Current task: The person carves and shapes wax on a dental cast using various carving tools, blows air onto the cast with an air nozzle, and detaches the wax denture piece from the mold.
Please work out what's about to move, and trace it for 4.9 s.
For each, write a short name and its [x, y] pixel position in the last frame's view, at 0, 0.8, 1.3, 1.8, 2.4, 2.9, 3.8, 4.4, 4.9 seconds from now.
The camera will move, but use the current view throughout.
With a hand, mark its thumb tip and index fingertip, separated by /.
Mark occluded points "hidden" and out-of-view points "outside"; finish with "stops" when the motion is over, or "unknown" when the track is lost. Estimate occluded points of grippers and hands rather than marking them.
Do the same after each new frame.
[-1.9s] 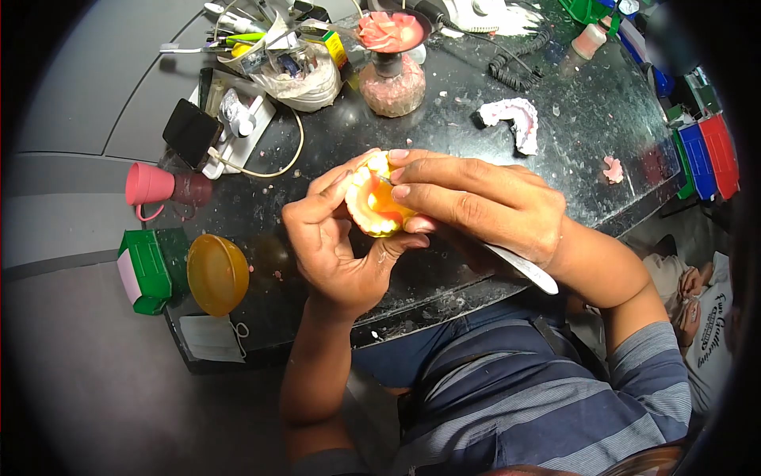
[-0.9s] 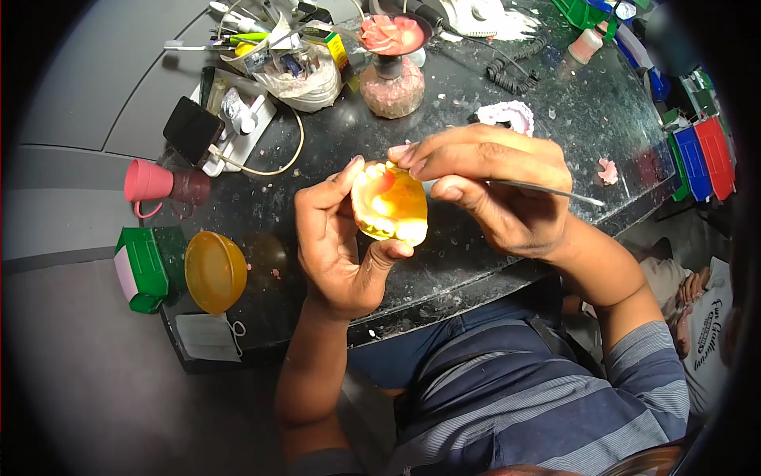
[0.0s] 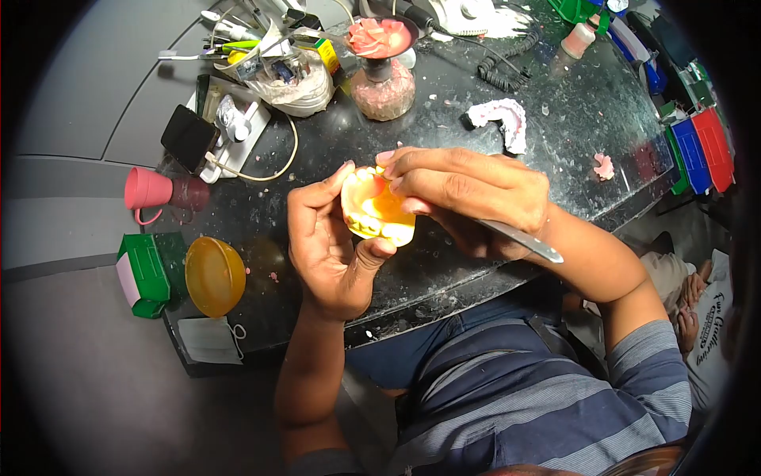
yellow dental cast with pink wax: [378, 206] [370, 202] [372, 205] [370, 208] [335, 203] [352, 221] [357, 216] stops
steel scalpel: [482, 221] [511, 160] [489, 197] [479, 198] [499, 161] [464, 270] [458, 278] [458, 273] [463, 272]
left hand: [396, 249]/[338, 165] [354, 232]/[339, 152] [319, 221]/[354, 148] [302, 211]/[354, 152] [247, 193]/[351, 151] [288, 184]/[368, 159] [314, 198]/[375, 162] [306, 191]/[376, 163] [302, 185]/[379, 167]
right hand: [421, 193]/[411, 180] [438, 151]/[436, 124] [421, 187]/[411, 162] [414, 185]/[404, 165] [430, 133]/[426, 121] [391, 251]/[386, 209] [400, 239]/[389, 209] [406, 238]/[392, 208] [411, 231]/[390, 204]

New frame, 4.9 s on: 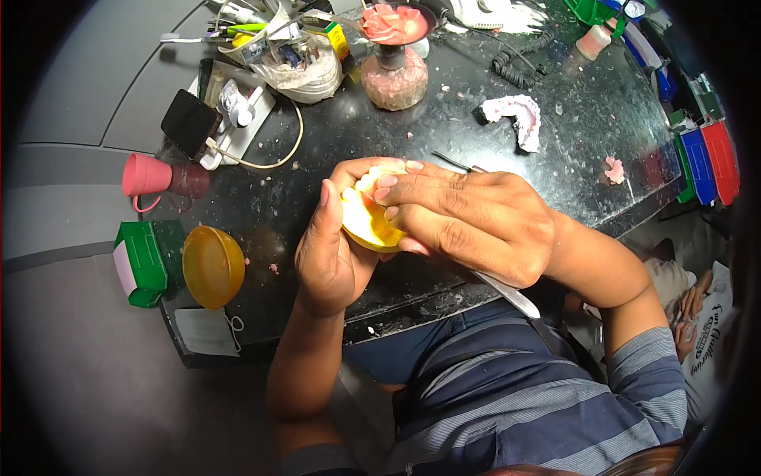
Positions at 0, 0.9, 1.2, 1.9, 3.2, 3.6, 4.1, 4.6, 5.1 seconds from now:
yellow dental cast with pink wax: [370, 211] [369, 214] [368, 215] [370, 224] [366, 222] [361, 223] [363, 223] [370, 218] [367, 217]
steel scalpel: [477, 274] [478, 264] [475, 262] [483, 219] [483, 270] [474, 265] [484, 205] [473, 243] [472, 243]
left hand: [309, 175]/[391, 158] [303, 168]/[396, 164] [303, 167]/[394, 169] [302, 167]/[387, 183] [305, 179]/[380, 178] [306, 170]/[376, 185] [320, 170]/[383, 198] [316, 179]/[381, 176] [307, 178]/[379, 175]
right hand: [423, 227]/[404, 199] [428, 229]/[412, 205] [428, 227]/[413, 201] [421, 214]/[411, 180] [420, 231]/[411, 203] [415, 232]/[409, 203] [435, 195]/[422, 163] [414, 223]/[405, 192] [414, 223]/[406, 189]

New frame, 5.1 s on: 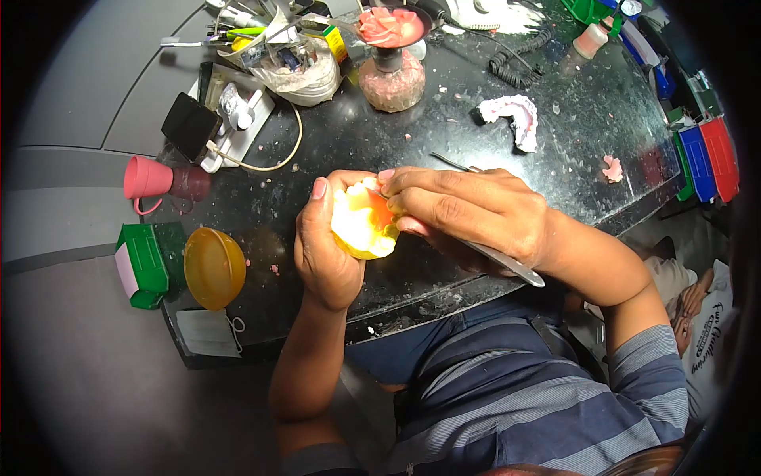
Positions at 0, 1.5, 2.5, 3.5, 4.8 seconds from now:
yellow dental cast with pink wax: [365, 218] [358, 224] [356, 231] [356, 237] [366, 239]
steel scalpel: [468, 243] [484, 189] [519, 170] [484, 234] [467, 158]
left hand: [306, 181]/[377, 176] [313, 170]/[376, 197] [294, 180]/[380, 195] [307, 178]/[373, 202] [309, 191]/[379, 196]
right hand: [411, 224]/[403, 190] [422, 184]/[420, 164] [443, 161]/[443, 146] [433, 227]/[404, 213] [415, 179]/[404, 183]

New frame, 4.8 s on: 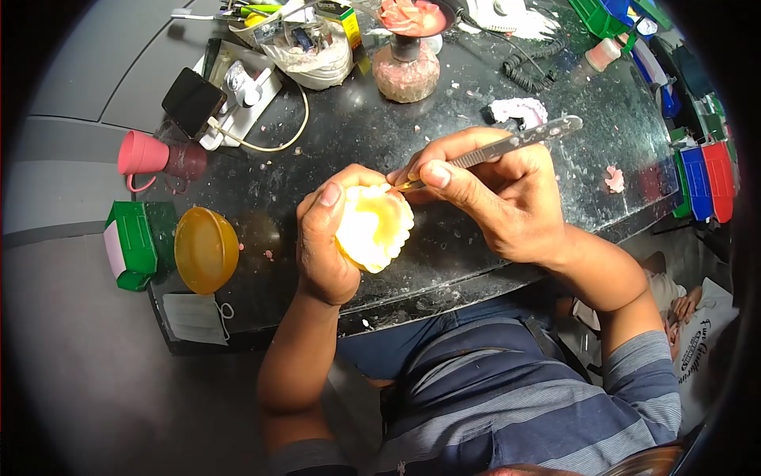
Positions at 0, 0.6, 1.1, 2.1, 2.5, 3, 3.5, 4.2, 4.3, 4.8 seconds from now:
yellow dental cast with pink wax: [373, 227] [376, 226] [366, 188] [380, 171] [381, 213] [371, 229] [371, 228] [366, 215] [366, 215] [367, 225]
steel scalpel: [485, 152] [480, 147] [530, 89] [503, 204] [508, 273] [509, 236] [504, 228] [494, 220] stops
left hand: [319, 173]/[388, 184] [325, 173]/[391, 184] [294, 164]/[373, 146] [418, 224]/[358, 111] [331, 218]/[400, 131] [288, 158]/[408, 175] [292, 153]/[402, 203] [327, 157]/[380, 171] [328, 162]/[380, 181] [334, 174]/[382, 189]
right hand: [432, 169]/[418, 172] [430, 161]/[416, 175] [515, 88]/[488, 109] [443, 207]/[441, 183] [426, 252]/[426, 227] [437, 237]/[434, 203] [431, 228]/[426, 203] [425, 228]/[425, 198] [424, 228]/[423, 198] [431, 223]/[431, 205]

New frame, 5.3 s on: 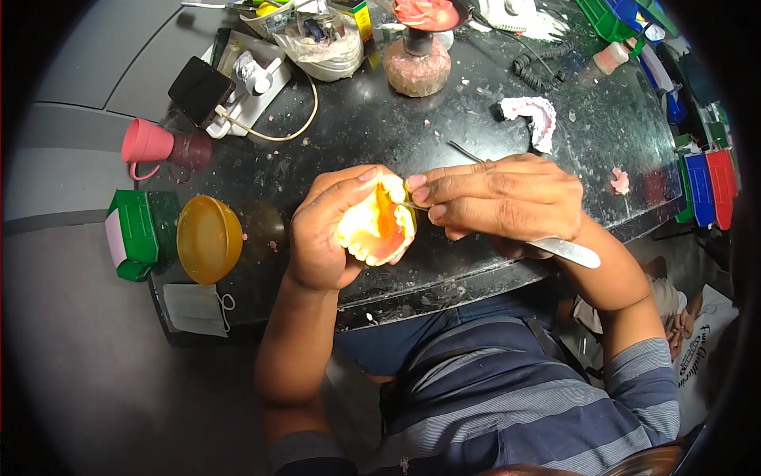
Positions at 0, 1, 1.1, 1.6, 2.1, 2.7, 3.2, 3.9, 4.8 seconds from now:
yellow dental cast with pink wax: [377, 220] [385, 206] [383, 206] [381, 202] [351, 166] [327, 156] [341, 171] [392, 357] [446, 380]
steel scalpel: [526, 242] [510, 151] [519, 191] [518, 190] [457, 149] [428, 205] stops
metal air nozzle gun: hidden hidden hidden hidden hidden hidden [634, 232] [634, 232] [555, 455]
left hand: [356, 168]/[400, 196] [359, 162]/[397, 182] [351, 156]/[389, 180] [345, 160]/[391, 169] [289, 140]/[358, 121] [271, 150]/[339, 100] [297, 144]/[347, 119] [330, 367]/[375, 321] [402, 378]/[446, 360]
right hand: [453, 224]/[441, 204] [484, 147]/[468, 145] [452, 195]/[445, 177] [459, 185]/[456, 169] [457, 178]/[481, 186] [503, 157]/[517, 151] [593, 252]/[610, 246] [621, 215]/[610, 218] [539, 399]/[549, 392]

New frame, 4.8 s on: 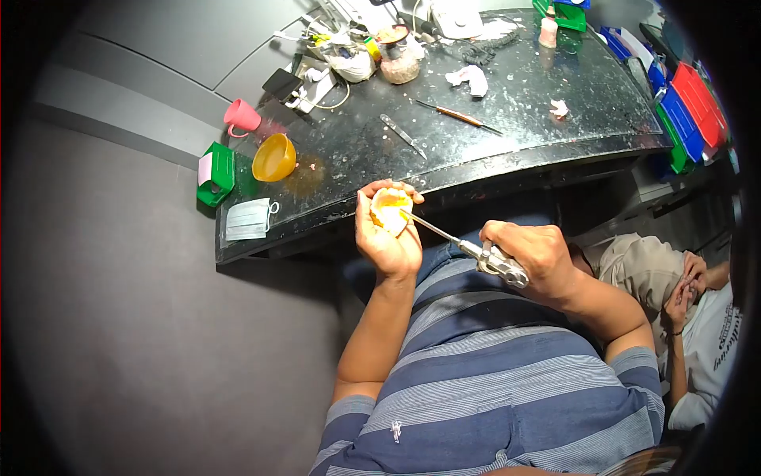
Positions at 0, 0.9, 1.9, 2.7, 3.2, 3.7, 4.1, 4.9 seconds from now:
yellow dental cast with pink wax: [391, 211] [398, 216] [386, 217] [395, 202] [399, 194] [431, 209] [428, 214] [374, 207]
metal air nozzle gun: [480, 255] [467, 261] [529, 242] [632, 187] [610, 176] [601, 180] stops
left hand: [355, 192]/[384, 181] [366, 195]/[393, 189] [358, 198]/[382, 179] [369, 198]/[395, 167] [353, 185]/[393, 155] [365, 221]/[419, 165] [368, 228]/[417, 169] [342, 196]/[358, 163]
right hand: [489, 258]/[492, 238] [474, 261]/[475, 243] [514, 246]/[521, 231] [617, 188]/[616, 188] [601, 173]/[608, 179] [464, 260]/[454, 203] [446, 257]/[437, 209] [464, 122]/[475, 108]

